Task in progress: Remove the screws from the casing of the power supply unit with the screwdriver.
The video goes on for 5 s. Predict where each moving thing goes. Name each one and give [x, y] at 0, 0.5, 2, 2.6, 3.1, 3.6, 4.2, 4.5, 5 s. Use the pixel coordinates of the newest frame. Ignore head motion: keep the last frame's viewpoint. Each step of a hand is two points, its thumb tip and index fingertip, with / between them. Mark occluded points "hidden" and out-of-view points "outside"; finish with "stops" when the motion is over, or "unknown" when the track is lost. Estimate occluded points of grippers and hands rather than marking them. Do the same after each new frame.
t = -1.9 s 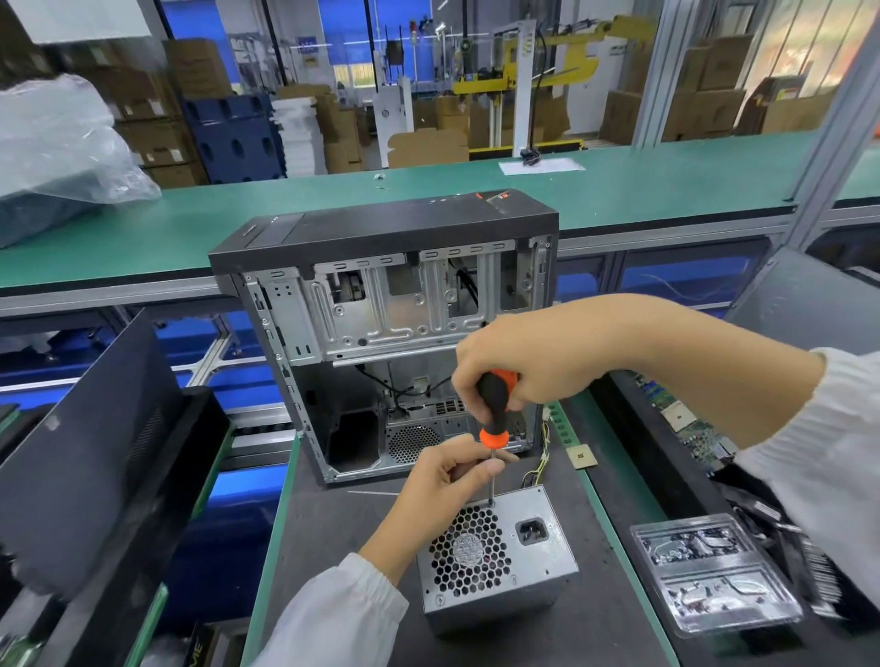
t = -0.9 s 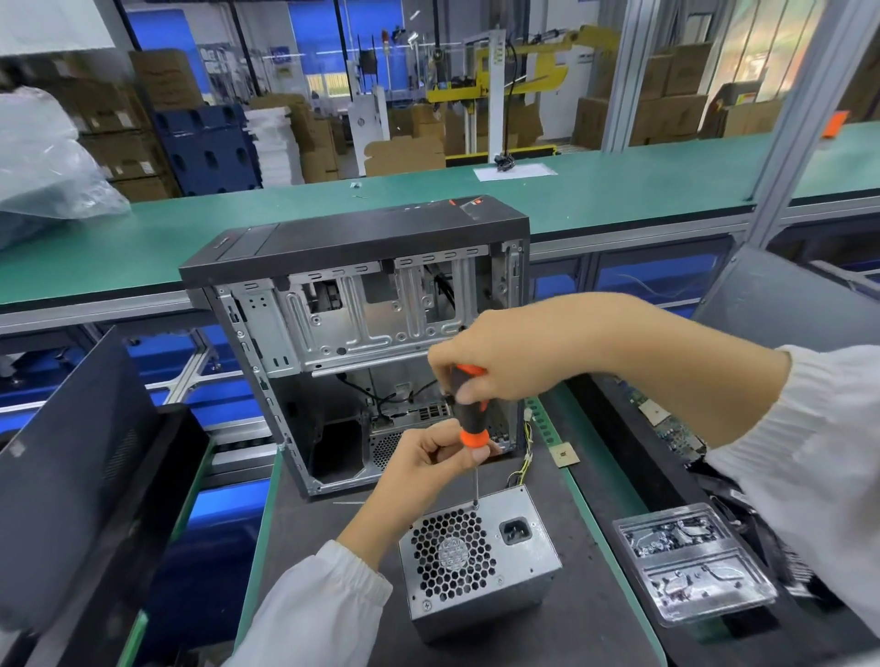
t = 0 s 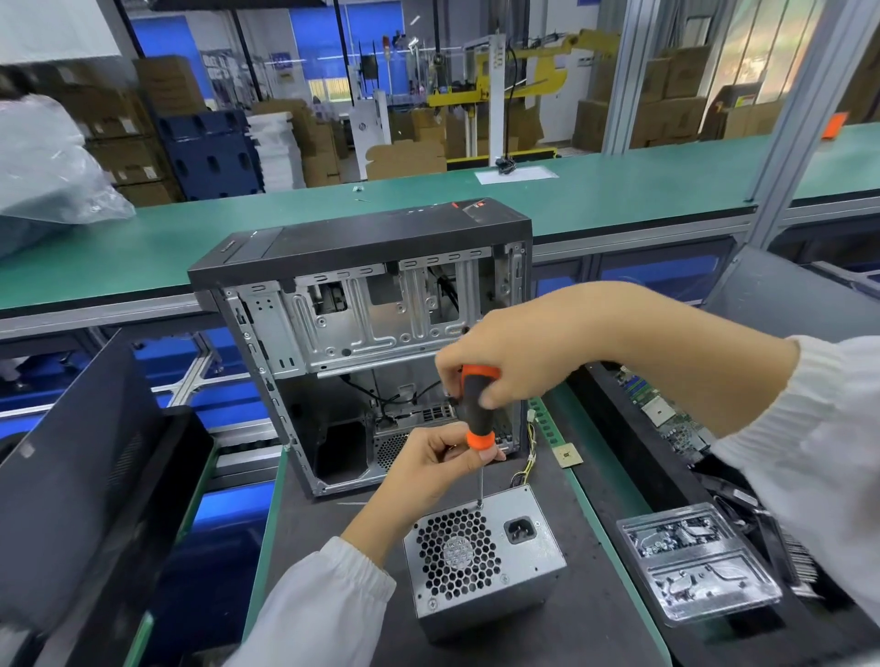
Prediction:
orange and black screwdriver: [480, 430] [484, 431] [469, 421] [497, 506] [517, 526] [516, 525] [518, 523] [516, 522] [513, 539]
left hand: [495, 444]/[495, 451] [496, 451]/[503, 454] [441, 461]/[444, 476] [459, 483]/[484, 497] [501, 530]/[507, 544] [500, 561]/[510, 563] [512, 564]/[511, 559] [510, 562]/[508, 561] [504, 568]/[502, 568]
right hand: [468, 400]/[463, 391] [478, 411]/[450, 388] [471, 391]/[455, 383] [484, 468]/[484, 458] [505, 490]/[505, 480] [503, 494]/[502, 482] [502, 493]/[502, 478] [501, 494]/[499, 476] [478, 506]/[479, 499]

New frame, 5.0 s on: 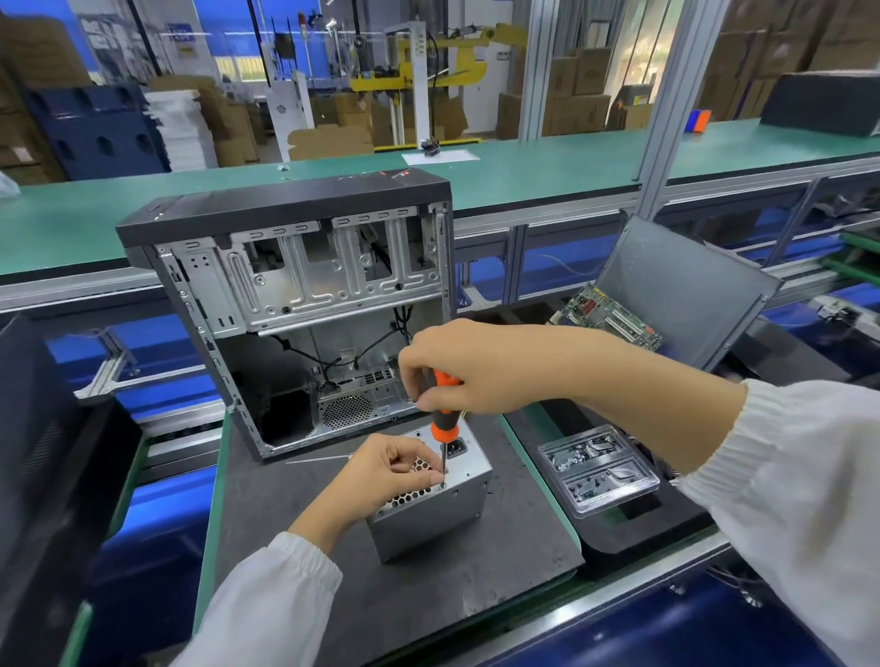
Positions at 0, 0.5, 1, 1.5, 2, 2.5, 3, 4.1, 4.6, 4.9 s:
orange and black screwdriver: [444, 424] [442, 425] [444, 416] [442, 418] [448, 418] [441, 417] [440, 418] [449, 414] [449, 415] [446, 395]
left hand: [443, 473]/[441, 473] [456, 458]/[462, 450] [455, 449]/[458, 446] [452, 446]/[454, 445] [461, 440]/[462, 446] [458, 435]/[463, 440] [456, 439]/[460, 445] [466, 436]/[465, 443] [457, 461]/[456, 455] [444, 485]/[443, 477]
right hand: [415, 401]/[416, 398] [414, 421]/[393, 396] [432, 383]/[426, 370] [387, 371]/[448, 367] [388, 378]/[465, 356] [403, 396]/[422, 368] [409, 409]/[398, 373] [416, 372]/[451, 360] [423, 385]/[456, 366] [421, 355]/[453, 340]

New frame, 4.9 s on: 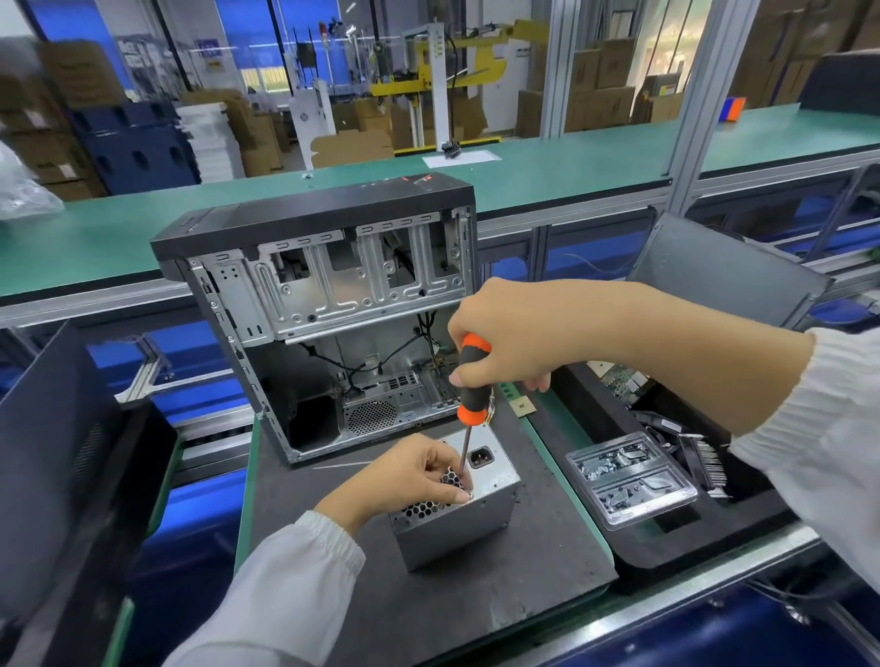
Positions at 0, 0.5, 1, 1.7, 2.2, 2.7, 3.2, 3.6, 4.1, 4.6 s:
orange and black screwdriver: [473, 407] [481, 409] [490, 417] [420, 442] [407, 453] [409, 450] [395, 459] [389, 462] [386, 454] [393, 458]
left hand: [471, 497]/[470, 488] [476, 495]/[466, 492] [473, 488]/[462, 482] [382, 451]/[369, 452] [410, 495]/[367, 511] [414, 512]/[368, 518] [412, 513]/[368, 517] [397, 501]/[378, 504] [414, 499]/[415, 496] [412, 492]/[417, 485]
right hand: [447, 367]/[480, 350] [456, 369]/[493, 354] [469, 375]/[498, 363] [400, 404]/[430, 387] [390, 416]/[416, 399] [391, 412]/[419, 397] [359, 435]/[389, 407] [383, 450]/[362, 440] [310, 421]/[392, 375] [380, 451]/[350, 420]

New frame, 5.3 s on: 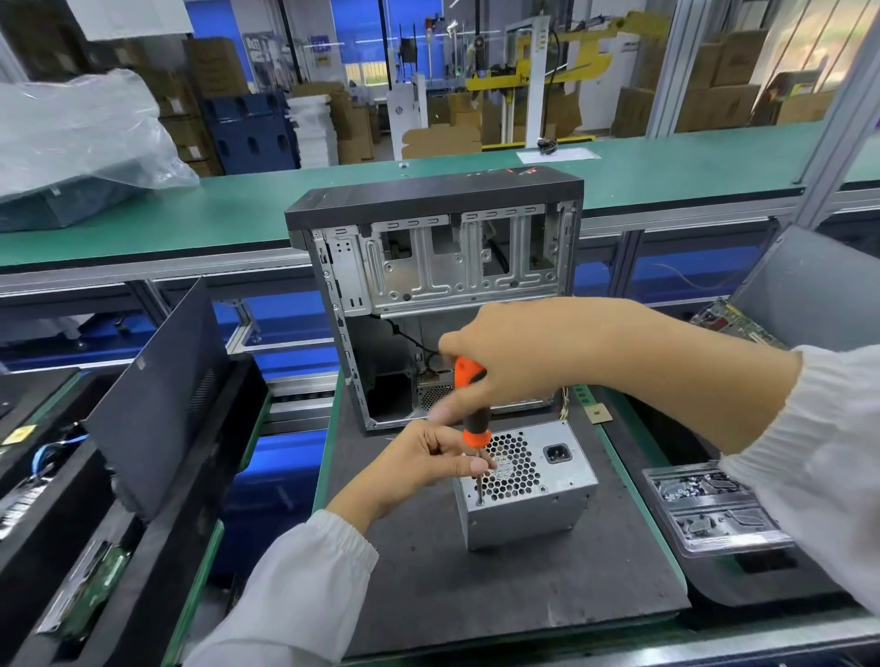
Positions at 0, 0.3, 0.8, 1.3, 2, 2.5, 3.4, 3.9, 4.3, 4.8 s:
orange and black screwdriver: [476, 430] [478, 434] [478, 434] [485, 433] [481, 432] [489, 435] [501, 409] [550, 393] [567, 390] [570, 387]
left hand: [489, 464]/[491, 461] [495, 460]/[498, 461] [497, 453]/[502, 458] [504, 451]/[502, 461] [503, 452]/[498, 462] [507, 458]/[502, 457] [489, 498]/[481, 501] [488, 492]/[475, 487] [487, 435]/[486, 433] [533, 403]/[527, 432]
right hand: [425, 419]/[468, 377] [481, 396]/[455, 404] [467, 396]/[458, 393] [481, 411]/[455, 397] [437, 398]/[483, 375] [463, 403]/[489, 396] [492, 374]/[493, 373] [530, 349]/[550, 349] [550, 348]/[567, 347] [555, 344]/[581, 344]

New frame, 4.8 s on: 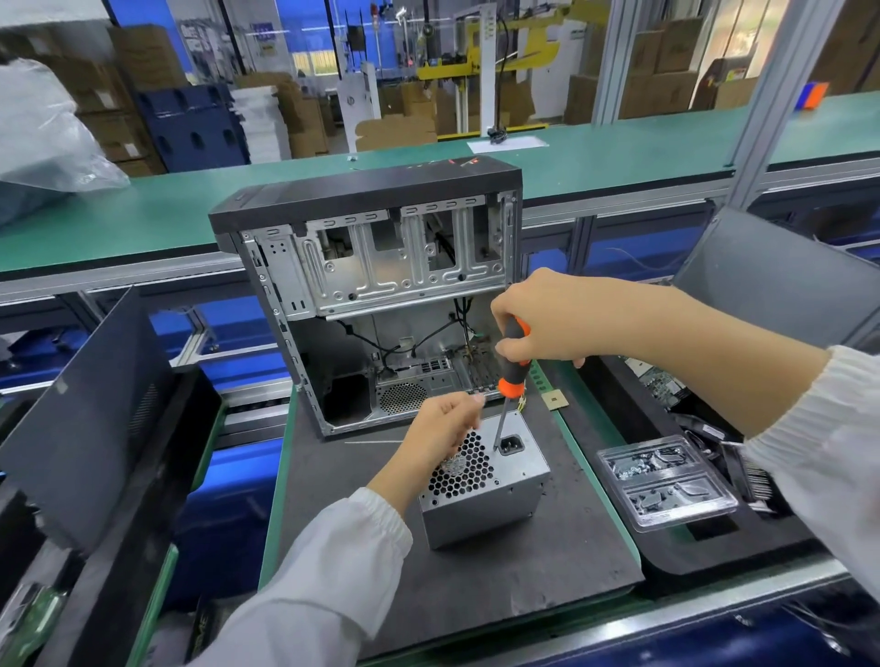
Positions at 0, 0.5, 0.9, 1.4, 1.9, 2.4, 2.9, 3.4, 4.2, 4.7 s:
orange and black screwdriver: [512, 381] [512, 372] [513, 372] [496, 388] [496, 386] [490, 388] [495, 377] stops
left hand: [483, 397]/[477, 428] [482, 422]/[502, 423] [478, 423]/[501, 420] [496, 429]/[509, 419] [502, 424]/[509, 423] [505, 415]/[513, 421] [504, 407]/[509, 412] [505, 402]/[509, 410] [510, 400]/[515, 415] [510, 404]/[516, 419]
right hand: [496, 338]/[520, 336] [493, 325]/[524, 319] [485, 320]/[525, 312] [503, 369]/[479, 376] [482, 363]/[481, 349] [448, 354]/[492, 336] [456, 325]/[504, 317] [455, 324]/[481, 316] [455, 327]/[503, 310] [470, 332]/[487, 325]

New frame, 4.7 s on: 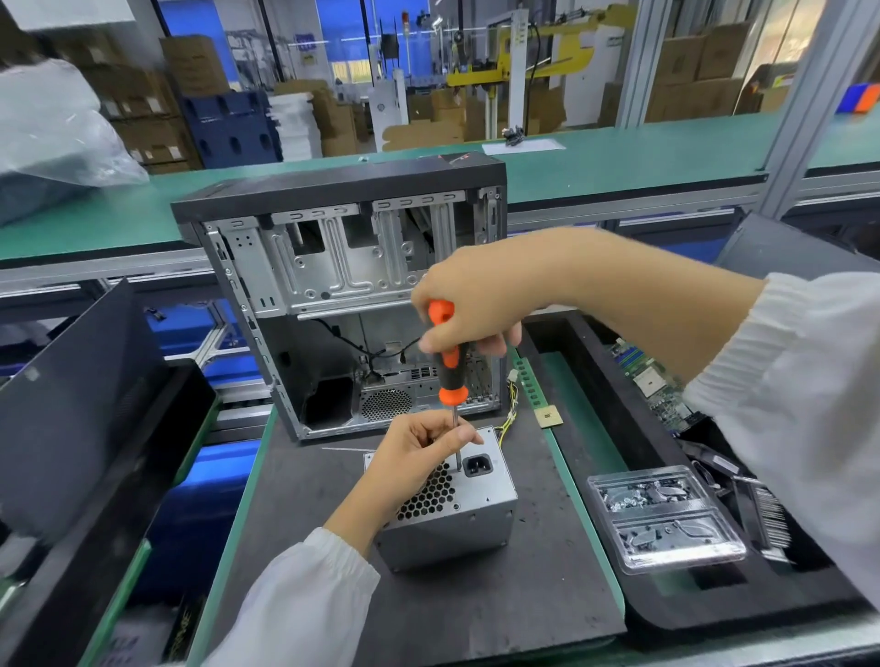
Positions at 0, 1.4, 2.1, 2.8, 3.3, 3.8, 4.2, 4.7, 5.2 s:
orange and black screwdriver: [452, 385] [458, 388] [455, 387] [451, 390] [460, 373] [473, 353] [506, 356] [511, 377] [511, 378]
small silver screw: [458, 469] [458, 469] [458, 469] [458, 469] [457, 458] [456, 439] hidden hidden hidden
left hand: [473, 420]/[481, 437] [474, 427]/[481, 442] [472, 426]/[476, 443] [475, 422]/[483, 439] [455, 454]/[460, 450] [467, 441]/[460, 457] [431, 404]/[449, 419] [486, 432]/[502, 428] [493, 432]/[501, 427]
right hand: [422, 337]/[446, 330] [441, 349]/[453, 335] [411, 348]/[465, 322] [447, 354]/[422, 350] [427, 330]/[454, 317] [446, 301]/[478, 291] [484, 305]/[507, 297] [484, 330]/[506, 318] [485, 330]/[503, 314]

